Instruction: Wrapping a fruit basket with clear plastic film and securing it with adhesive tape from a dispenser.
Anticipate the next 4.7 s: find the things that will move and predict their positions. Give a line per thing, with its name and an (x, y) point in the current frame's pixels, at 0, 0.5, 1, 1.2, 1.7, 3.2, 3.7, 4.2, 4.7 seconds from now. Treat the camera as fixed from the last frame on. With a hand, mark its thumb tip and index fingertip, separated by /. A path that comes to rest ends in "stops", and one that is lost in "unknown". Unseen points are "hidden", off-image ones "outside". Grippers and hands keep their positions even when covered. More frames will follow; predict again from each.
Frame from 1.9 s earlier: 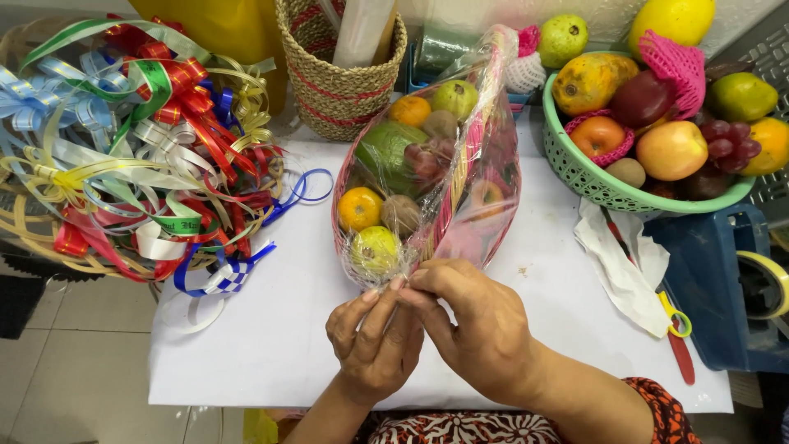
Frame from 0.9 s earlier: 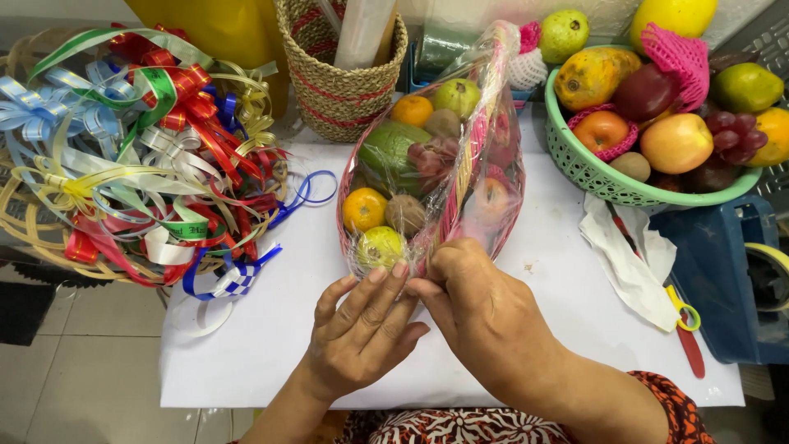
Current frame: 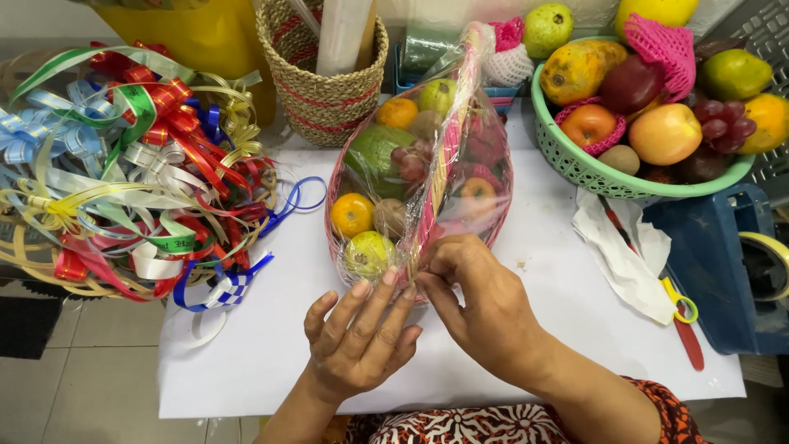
left hand: (417, 329)/(412, 291) (424, 328)/(415, 294) (434, 347)/(416, 306) (428, 347)/(398, 299) (425, 332)/(400, 296) unknown
right hand: (425, 274)/(440, 276) (435, 292)/(424, 275) (452, 290)/(430, 281) (446, 288)/(431, 276) (465, 274)/(456, 257) (332, 387)/(304, 308) (366, 423)/(351, 408) unknown

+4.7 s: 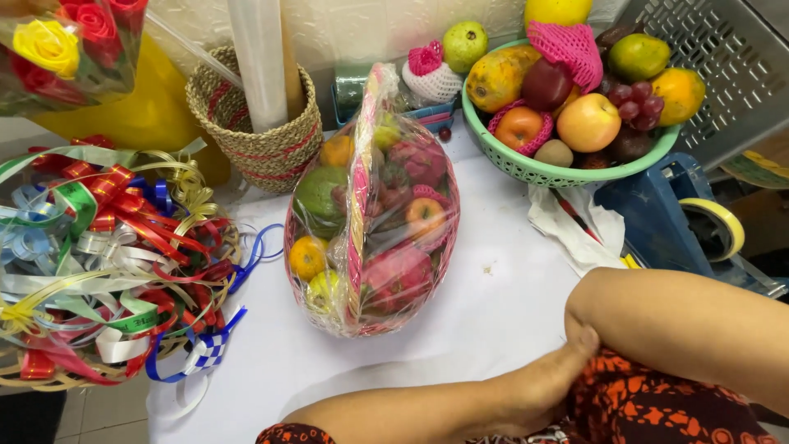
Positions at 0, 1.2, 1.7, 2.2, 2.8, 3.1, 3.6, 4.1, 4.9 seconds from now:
pink wicker fruit basket wrapped in clear film: (372, 220) (372, 220) (370, 224) (360, 238) (352, 246) stops
left hand: (582, 333)/(631, 339) (210, 251)/(251, 224) (247, 235)/(291, 214) (240, 225)/(287, 212) (227, 227)/(275, 211) (232, 225)/(278, 211) (235, 225)/(275, 211) (240, 226)/(275, 213) (241, 230)/(277, 213)
right hand: (701, 324)/(692, 328) (473, 142)/(431, 142) (474, 147)/(421, 141) (472, 170)/(430, 153) (406, 160)/(396, 145) (400, 165)/(392, 153) (424, 153)/(424, 143) (433, 153)/(436, 147) (461, 200)/(467, 192)

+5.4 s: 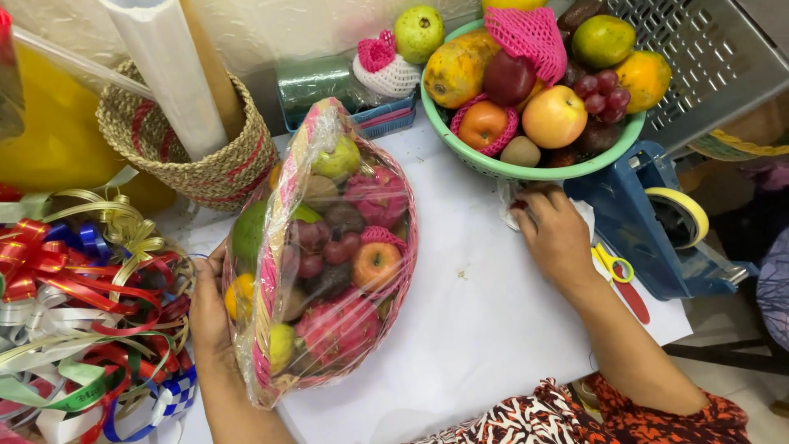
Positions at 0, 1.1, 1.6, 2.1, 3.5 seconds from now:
crumpled white tissue: (518, 210) (532, 223) (545, 215) (529, 250) (529, 250)
small red and black knife: (552, 212) (552, 212) (552, 212) (534, 208) (566, 241)
right hand: (515, 208)/(521, 199) (530, 244)/(542, 240) (505, 219)/(509, 228) (545, 225)/(545, 216) (579, 265)/(583, 255)

